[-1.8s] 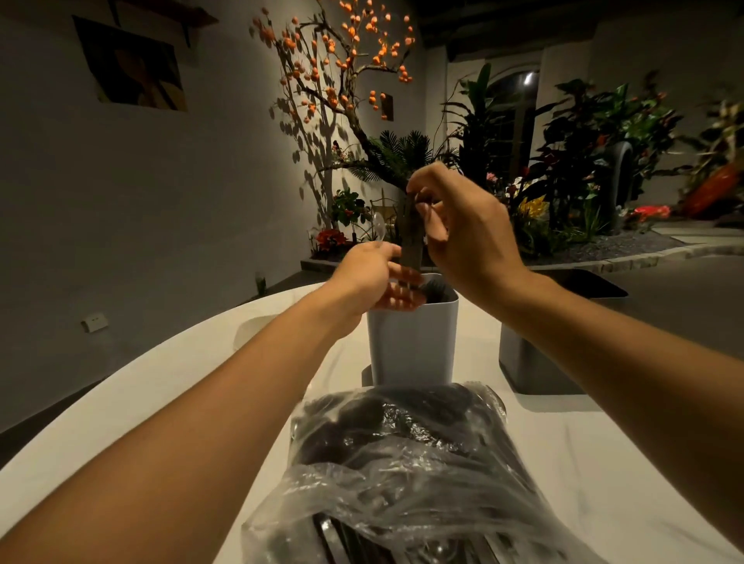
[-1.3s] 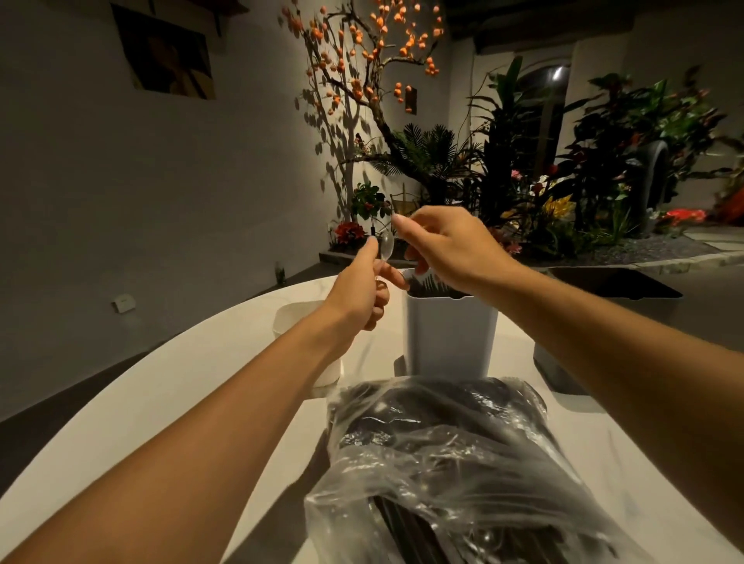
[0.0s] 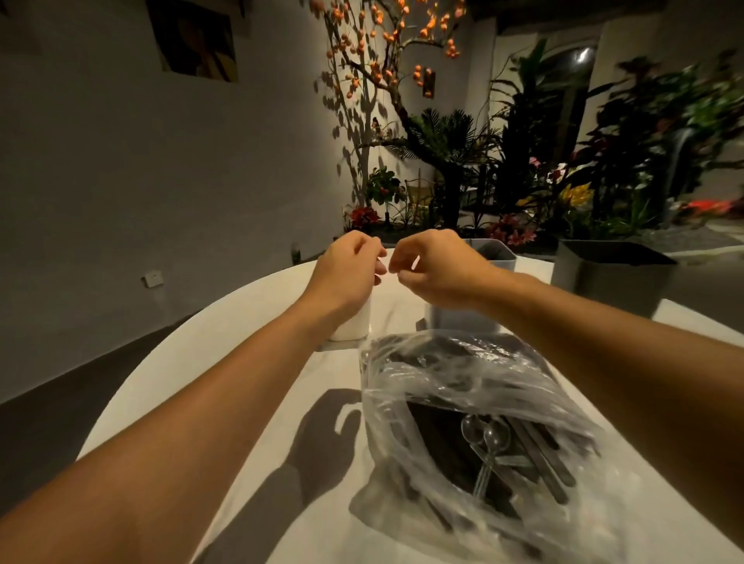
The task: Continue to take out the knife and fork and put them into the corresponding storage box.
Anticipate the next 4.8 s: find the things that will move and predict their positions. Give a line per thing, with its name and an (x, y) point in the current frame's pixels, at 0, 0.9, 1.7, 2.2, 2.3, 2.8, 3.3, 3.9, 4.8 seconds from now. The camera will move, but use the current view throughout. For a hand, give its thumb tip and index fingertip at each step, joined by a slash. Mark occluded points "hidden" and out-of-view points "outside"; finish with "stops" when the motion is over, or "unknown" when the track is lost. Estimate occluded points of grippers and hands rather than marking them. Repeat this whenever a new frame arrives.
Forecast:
pair of dark plastic forks: hidden hidden hidden hidden hidden (522, 412) (504, 442) (426, 366) (465, 358)
left hand: (373, 235)/(384, 252) (487, 423)/(506, 375) (468, 436)/(473, 417) (470, 430)/(478, 390) (468, 429)/(479, 391) (491, 429)/(497, 391) (497, 429)/(496, 410) (433, 351)/(460, 374) (482, 392)/(491, 389)
right hand: (397, 269)/(388, 271) (525, 430)/(513, 429) (507, 433)/(502, 418) (501, 426)/(500, 401) (510, 428)/(504, 404) (522, 420)/(514, 401) (478, 474)/(479, 435) (512, 416)/(489, 387) (539, 384)/(525, 384)

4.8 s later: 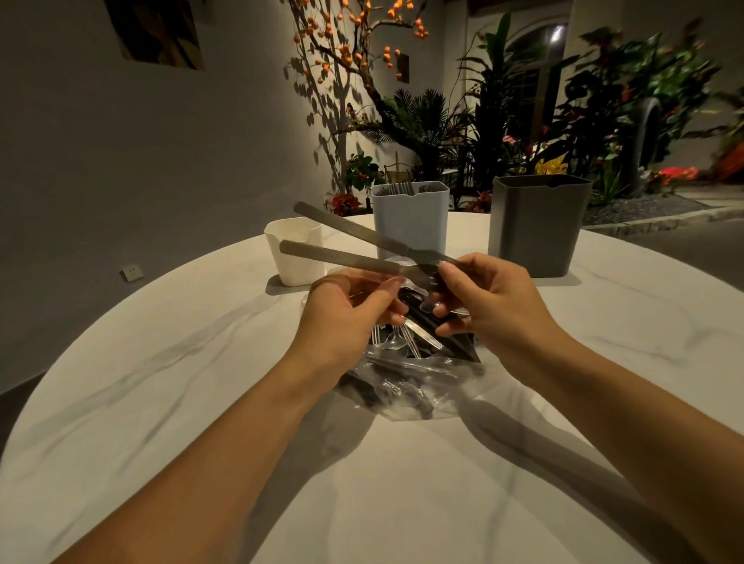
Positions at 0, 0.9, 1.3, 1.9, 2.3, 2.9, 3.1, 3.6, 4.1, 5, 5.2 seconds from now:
pair of dark plastic forks: (378, 252) (417, 286) (420, 307) (411, 183) (413, 140) (404, 144) (405, 188) hidden hidden hidden hidden
clear plastic spoon: hidden hidden hidden (404, 148) (404, 117) (392, 129) (385, 145) (351, 164) (292, 187) hidden hidden
left hand: (393, 281)/(401, 277) (398, 290)/(433, 311) (430, 279)/(444, 288) (414, 156)/(433, 181) (421, 128)/(428, 138) (410, 142)/(413, 150) (383, 143)/(383, 161) (339, 136)/(348, 172) (291, 180)/(299, 180) (270, 198)/(290, 190) (304, 184)/(311, 193)
right hand: (442, 269)/(432, 273) (467, 248)/(459, 242) (436, 236)/(433, 206) (433, 131)/(419, 84) (429, 103)/(422, 53) (409, 107)/(403, 79) (411, 173)/(401, 165) (358, 150)/(356, 158) (287, 167)/(287, 154) (323, 194)/(306, 194) (323, 197)/(333, 210)

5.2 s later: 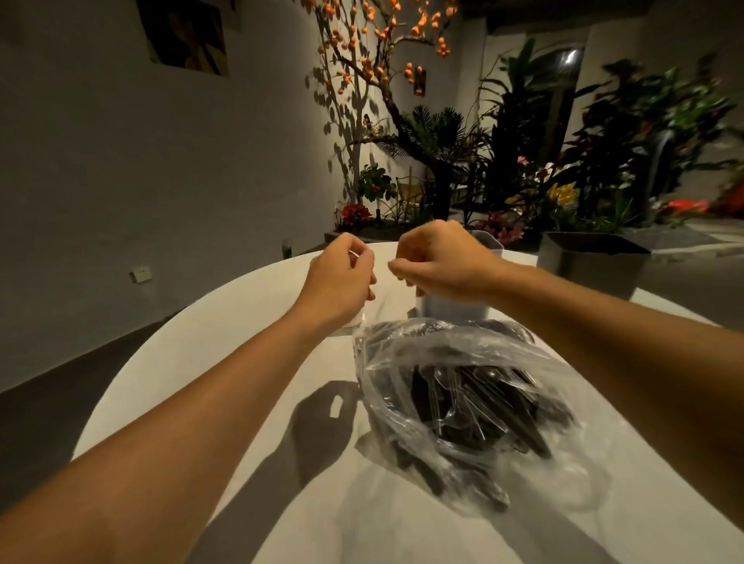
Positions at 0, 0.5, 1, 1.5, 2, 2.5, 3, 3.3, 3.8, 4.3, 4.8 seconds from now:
dark plastic knife: hidden hidden hidden hidden hidden hidden hidden hidden (435, 298) (440, 327) (456, 328)
dark plastic fork: hidden hidden hidden hidden hidden hidden hidden hidden (436, 317) (420, 326) (440, 327)
clear plastic spoon: hidden hidden hidden hidden hidden hidden hidden hidden hidden (425, 329) (440, 329)
left hand: (368, 245)/(373, 254) (440, 388)/(456, 330) (438, 387)/(457, 341) (438, 376)/(458, 363) (441, 382)/(462, 374) (447, 383)/(465, 374) (471, 395)/(485, 342) (462, 387)/(472, 357) (446, 331)/(465, 333) (436, 336)/(466, 332) (461, 357)/(486, 352)
right hand: (390, 263)/(398, 276) (491, 387)/(502, 398) (484, 391)/(487, 384) (502, 400)/(505, 390) (474, 411)/(496, 410) (497, 414)/(498, 381) (500, 396)/(495, 377) (486, 396)/(485, 358) (496, 372)/(472, 359) (487, 382)/(477, 374) (484, 385)/(463, 387)

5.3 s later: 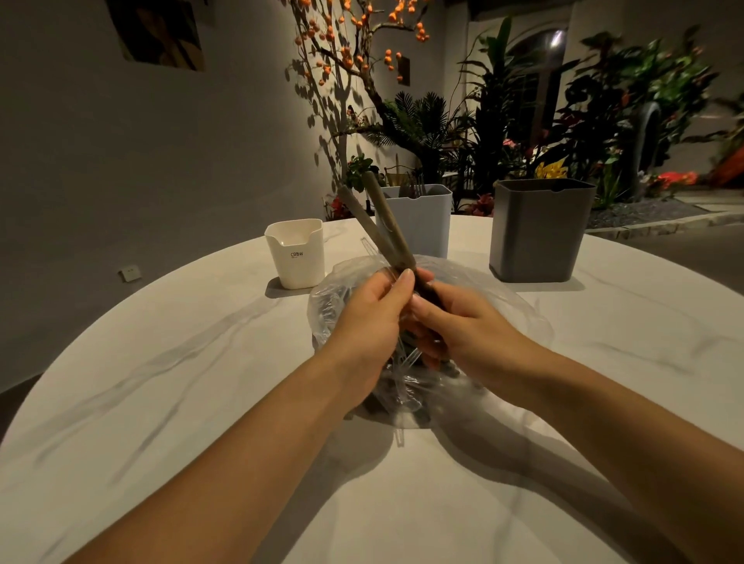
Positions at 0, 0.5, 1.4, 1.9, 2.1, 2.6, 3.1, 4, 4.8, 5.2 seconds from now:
dark plastic knife: (399, 242) (416, 297) (431, 279) (489, 221) (521, 198) (552, 108) (532, 175) hidden hidden hidden
dark plastic fork: (382, 244) (405, 303) (419, 294) (472, 216) (483, 175) (518, 135) (489, 160) (431, 143) hidden hidden
clear plastic spoon: (378, 258) (390, 252) (413, 239) (466, 162) (481, 127) (518, 81) (493, 120) (381, 110) (350, 156) (304, 185)
left hand: (407, 269)/(432, 276) (394, 307)/(408, 281) (433, 251)/(449, 270) (478, 174)/(502, 185) (491, 140)/(512, 155) (525, 94)/(547, 102) (498, 131)/(514, 143) (386, 118)/(413, 126) (328, 123)/(368, 168) (243, 123)/(292, 160)
right hand: (407, 295)/(388, 302) (415, 313)/(403, 338) (443, 234)/(460, 193) (508, 164)/(525, 115) (532, 142)/(551, 86) (564, 81)/(576, 19) (546, 167)/(526, 146) (456, 93)/(456, 60) (359, 131)/(355, 130) (297, 151)/(296, 145)

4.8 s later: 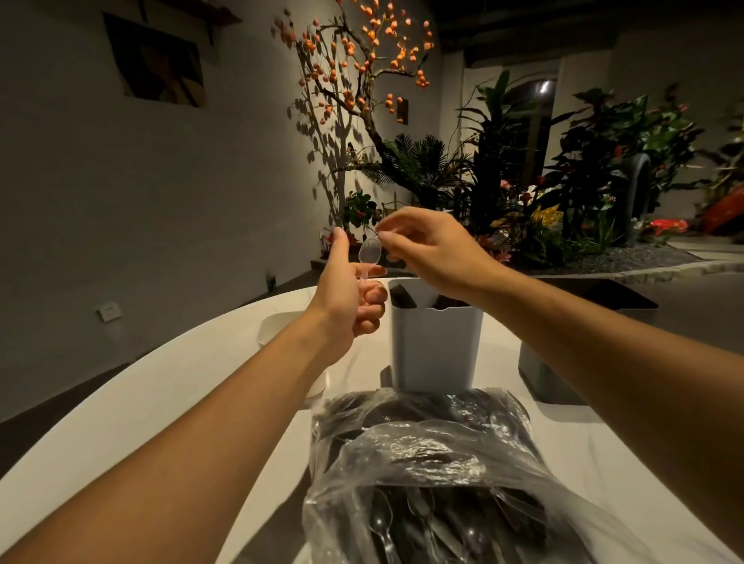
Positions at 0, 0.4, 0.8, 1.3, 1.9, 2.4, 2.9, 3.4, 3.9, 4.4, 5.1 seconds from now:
clear plastic spoon: (367, 265) (308, 294) (294, 338) hidden hidden hidden hidden hidden hidden hidden hidden
small bunch of clear plastic spoons: hidden hidden hidden hidden hidden hidden hidden hidden (461, 548) (444, 557) (461, 544)
left hand: (342, 227)/(389, 278) (236, 225)/(295, 263) (226, 270)/(271, 297) (286, 288)/(318, 328) (422, 469)/(442, 475) (381, 463)/(403, 469) (378, 465)/(392, 469) (379, 474)/(395, 482) (381, 474)/(393, 482) (381, 473)/(393, 484) (436, 498)/(447, 503)
right hand: (381, 238)/(374, 232) (302, 254)/(301, 247) (297, 325)/(291, 324) (319, 326)/(332, 339) outside/(426, 556) (424, 550)/(431, 528) (441, 556)/(449, 535) (457, 556)/(460, 534) outside/(430, 522) outside/(427, 547) (472, 519)/(456, 514)

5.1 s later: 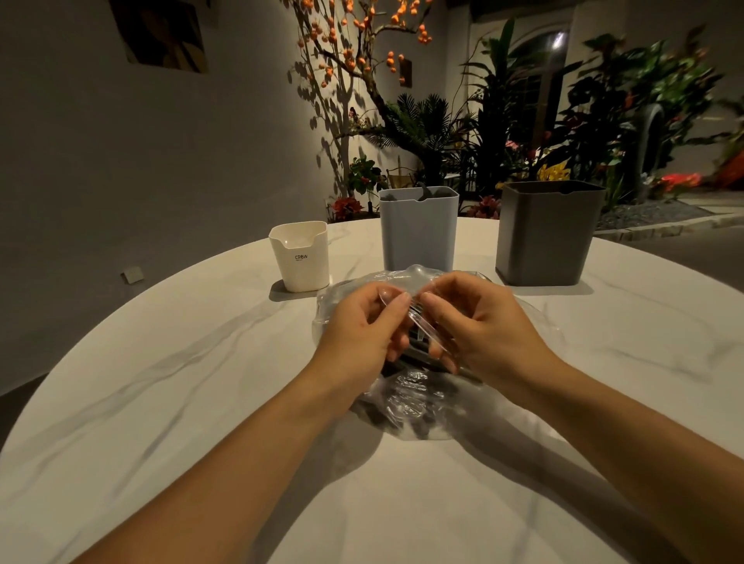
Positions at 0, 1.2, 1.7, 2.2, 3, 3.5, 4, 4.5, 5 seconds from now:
small bunch of clear plastic spoons: (421, 321) (460, 282) (451, 288) (419, 320) (404, 305) (400, 327) (395, 325) (392, 343) (394, 307)
left hand: (404, 295)/(413, 302) (458, 327)/(461, 320) (441, 330)/(435, 330) (380, 313)/(386, 296) (374, 269)/(415, 288) (381, 271)/(398, 302) (380, 285)/(412, 301) (374, 287)/(411, 298) (377, 246)/(439, 296)
right hand: (426, 298)/(417, 299) (454, 264)/(429, 276) (456, 266)/(428, 278) (449, 284)/(417, 285) (395, 311)/(400, 305) (416, 291)/(401, 314) (417, 299)/(399, 281) (408, 300)/(392, 289) (394, 287)/(382, 275)

